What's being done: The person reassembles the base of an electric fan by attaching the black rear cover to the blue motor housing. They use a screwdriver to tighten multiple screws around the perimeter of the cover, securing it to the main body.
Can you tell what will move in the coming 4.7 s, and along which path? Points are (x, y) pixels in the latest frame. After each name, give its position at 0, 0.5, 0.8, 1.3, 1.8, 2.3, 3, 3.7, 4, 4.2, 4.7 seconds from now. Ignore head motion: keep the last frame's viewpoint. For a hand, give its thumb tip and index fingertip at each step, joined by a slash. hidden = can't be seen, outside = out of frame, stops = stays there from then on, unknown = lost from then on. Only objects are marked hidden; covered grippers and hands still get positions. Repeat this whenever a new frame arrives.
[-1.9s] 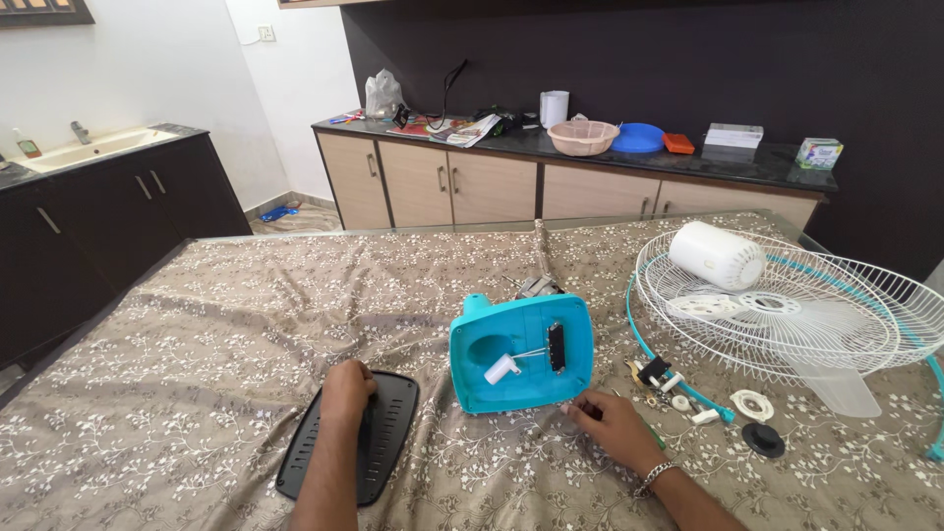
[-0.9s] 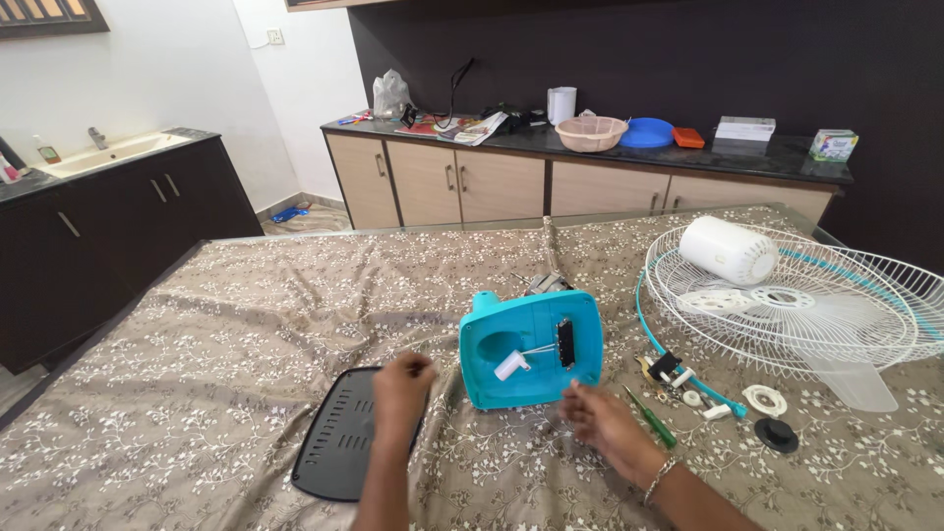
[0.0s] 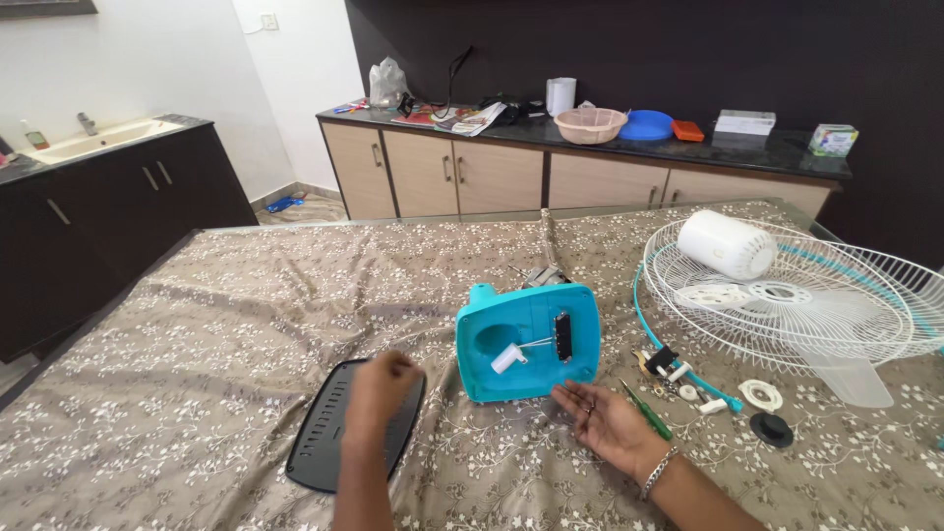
black vented base cover: (336, 425) (336, 425) (336, 425) (336, 425) (336, 425) (336, 425) (336, 425) (336, 425) (336, 425) (336, 425) (367, 420)
turquoise fan base housing: (528, 342) (528, 342) (528, 342) (528, 342) (528, 342) (528, 342) (531, 336) (472, 299) stops
bunch of small screws: (586, 404) (595, 399) (603, 399) (604, 403) (602, 399) (612, 406) (611, 400) (610, 394) stops
left hand: (420, 372)/(412, 367) (398, 380)/(385, 357) (401, 371)/(393, 364) (386, 366)/(386, 361) (450, 397)/(455, 399) (610, 397)/(609, 389) (561, 397)/(559, 378) (556, 445)/(556, 418) (454, 395)/(446, 400) (382, 391)/(341, 379) (364, 402)/(307, 392)
right hand: (587, 386)/(567, 387) (596, 374)/(581, 383) (605, 371)/(590, 381) (605, 369)/(593, 380) (608, 367)/(583, 381) (610, 381)/(597, 386) (621, 385)/(631, 392) (612, 393)/(611, 388) (603, 394)/(609, 383) (600, 393)/(606, 386) (595, 390)/(603, 386)

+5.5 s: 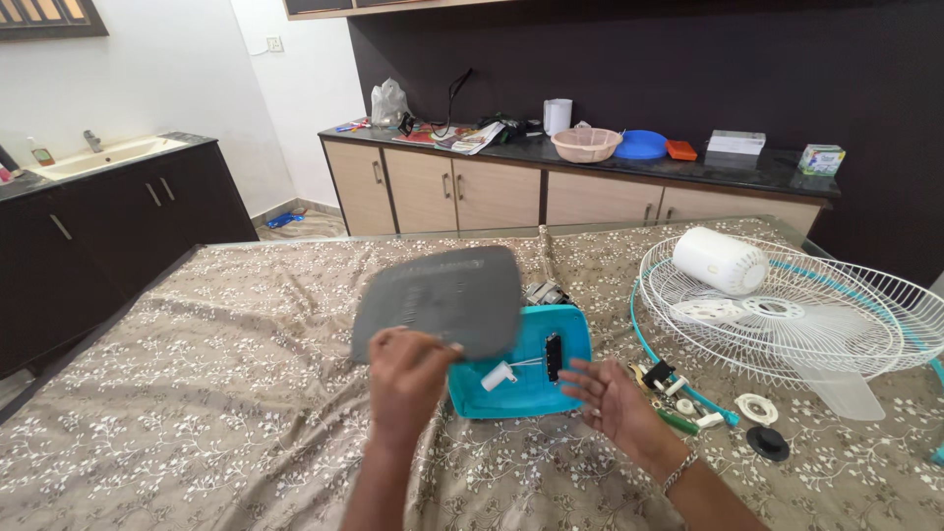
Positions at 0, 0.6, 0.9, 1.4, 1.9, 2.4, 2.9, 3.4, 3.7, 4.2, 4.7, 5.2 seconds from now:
black vented base cover: (438, 305) (544, 350) (530, 364) (523, 365) (518, 373) (519, 366) stops
turquoise fan base housing: (519, 363) (519, 363) (519, 363) (519, 363) (519, 363) (519, 363) (519, 363) (519, 363) (480, 309) stops
left hand: (453, 352)/(456, 354) (528, 379)/(497, 351) (476, 366)/(455, 351) (477, 371)/(447, 359) (464, 375)/(448, 360) (460, 367)/(447, 351) (458, 357)/(449, 346) (456, 355)/(451, 332) (457, 355)/(452, 333) (459, 346)/(451, 323) (460, 343)/(447, 321) (468, 336)/(455, 322)
right hand: (612, 360)/(574, 366) (613, 352)/(618, 329) (599, 361)/(601, 338) (603, 361)/(603, 343) (594, 363)/(593, 346) (597, 358)/(600, 348) (595, 355)/(601, 353) (593, 356)/(595, 338) (592, 356)/(593, 341) (593, 353)/(594, 341) (583, 364)/(589, 338) (586, 353)/(591, 335)

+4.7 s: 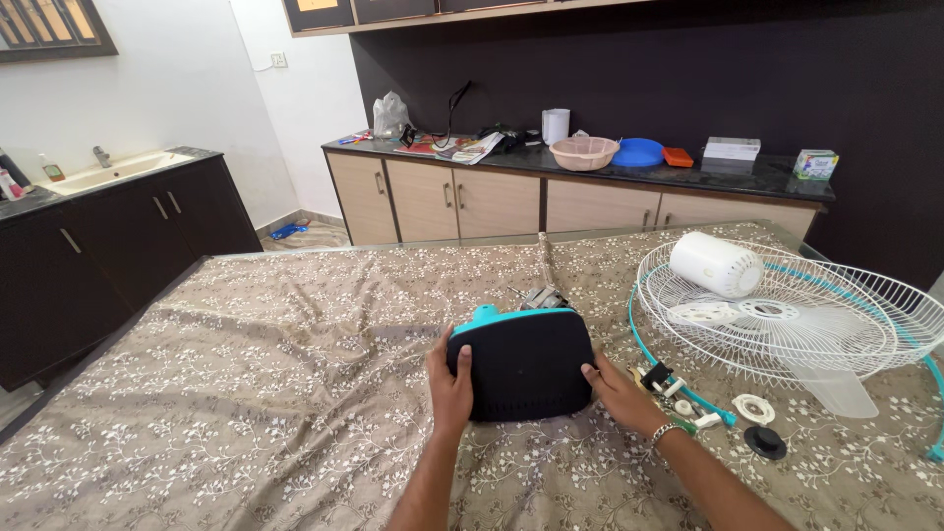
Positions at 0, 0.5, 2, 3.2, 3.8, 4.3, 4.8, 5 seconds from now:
left hand: (463, 346)/(450, 326) (472, 340)/(459, 326) (466, 340)/(452, 325) (472, 345)/(463, 328) (464, 337)/(462, 325) (464, 338)/(461, 325) (498, 379)/(450, 343) (496, 382)/(455, 355)
right hand: (584, 367)/(590, 341) (587, 356)/(592, 338) (585, 355)/(589, 331) (591, 337)/(590, 333) (588, 339)/(587, 333) (578, 343)/(586, 319) (566, 343)/(585, 331) (568, 368)/(586, 352)

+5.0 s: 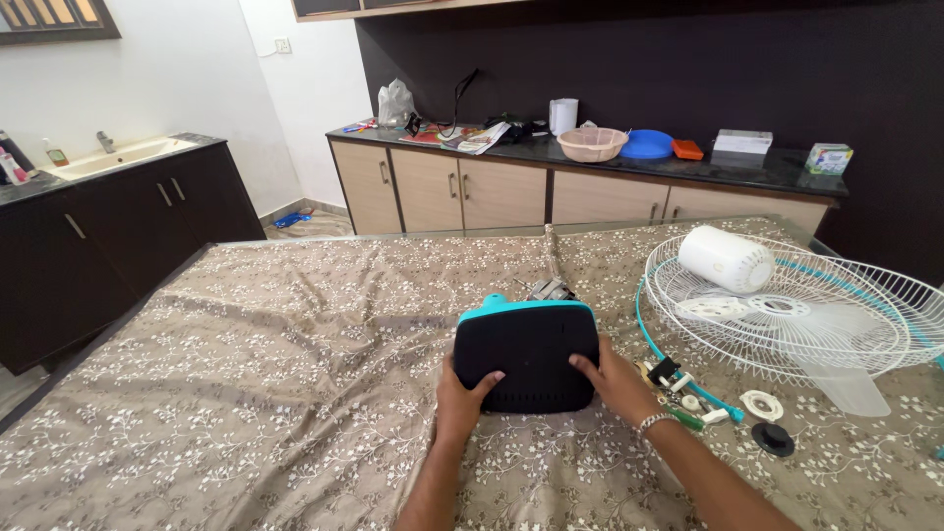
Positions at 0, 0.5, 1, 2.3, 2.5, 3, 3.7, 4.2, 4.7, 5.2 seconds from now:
left hand: (502, 372)/(461, 345) (504, 371)/(464, 351) (506, 371)/(464, 350) (473, 361)/(456, 355) (489, 367)/(468, 361) (477, 362)/(462, 351) (482, 357)/(446, 338) (586, 328)/(567, 292) (585, 325)/(563, 303) (585, 325)/(564, 302)
right hand: (575, 359)/(593, 344) (583, 390)/(600, 358) (592, 376)/(603, 356) (571, 370)/(574, 358) (582, 359)/(594, 333) (576, 371)/(589, 340) (582, 357)/(595, 328) (587, 361)/(597, 327) (632, 394)/(635, 392) (639, 413)/(645, 411)

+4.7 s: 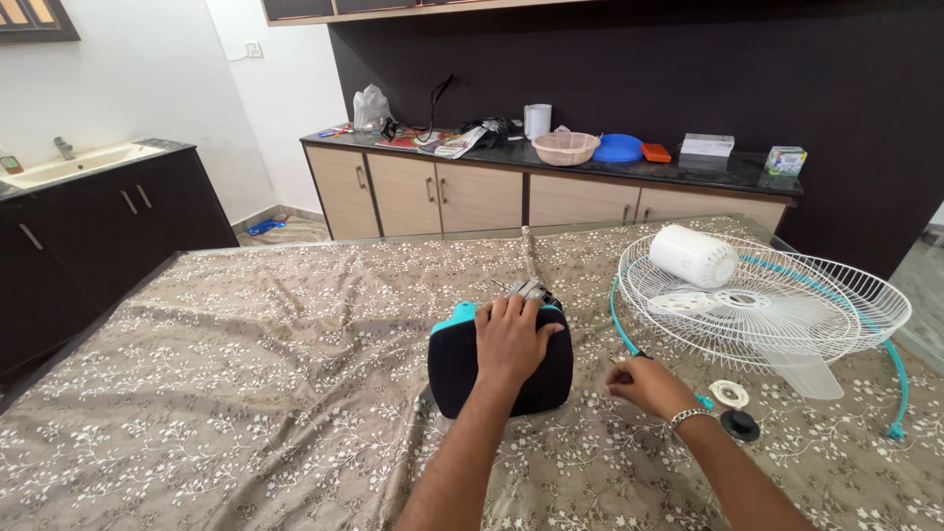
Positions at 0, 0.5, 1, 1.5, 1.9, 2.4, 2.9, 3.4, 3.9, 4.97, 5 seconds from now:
green-handled screwdriver: (643, 407) (643, 407) (643, 407) hidden hidden hidden hidden hidden (621, 390) (589, 345) (587, 344)
small metal screw: hidden (614, 403) (589, 343) (559, 327) (557, 329) (559, 327) (558, 323) (557, 322) hidden (558, 327) (558, 327)
left hand: (558, 325)/(536, 304) (559, 325)/(537, 303) (559, 326)/(537, 302) (552, 327)/(538, 303) (547, 329)/(536, 303) (547, 329)/(536, 302) (549, 328)/(537, 304) (552, 332)/(538, 302) (557, 327)/(547, 321) stops
right hand: (606, 390)/(609, 389) (613, 409)/(619, 407) (591, 352)/(592, 348) (567, 328)/(562, 326) (560, 329)/(560, 329) (567, 326)/(558, 321) (566, 324)/(558, 321) (559, 322)/(572, 329) (610, 379)/(620, 378) (582, 350)/(591, 340) (579, 351)/(590, 340)

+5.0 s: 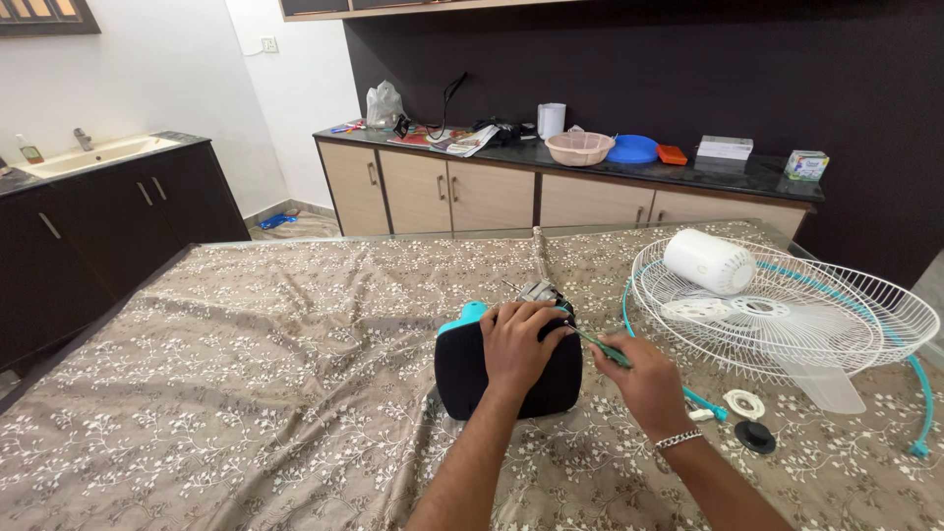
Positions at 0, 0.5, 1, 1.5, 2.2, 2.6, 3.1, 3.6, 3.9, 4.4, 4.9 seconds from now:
green-handled screwdriver: (606, 350) (591, 346) (596, 342) (588, 334) (586, 351) (583, 347) (581, 341) stops
right hand: (593, 354)/(604, 344) (581, 352)/(592, 340) (582, 355)/(572, 333) (584, 363)/(572, 341) (583, 372)/(568, 356) (589, 372)/(568, 357) (592, 367)/(570, 351) (595, 365)/(576, 344) (592, 360)/(576, 343) (587, 364)/(571, 348) (594, 364)/(571, 350)

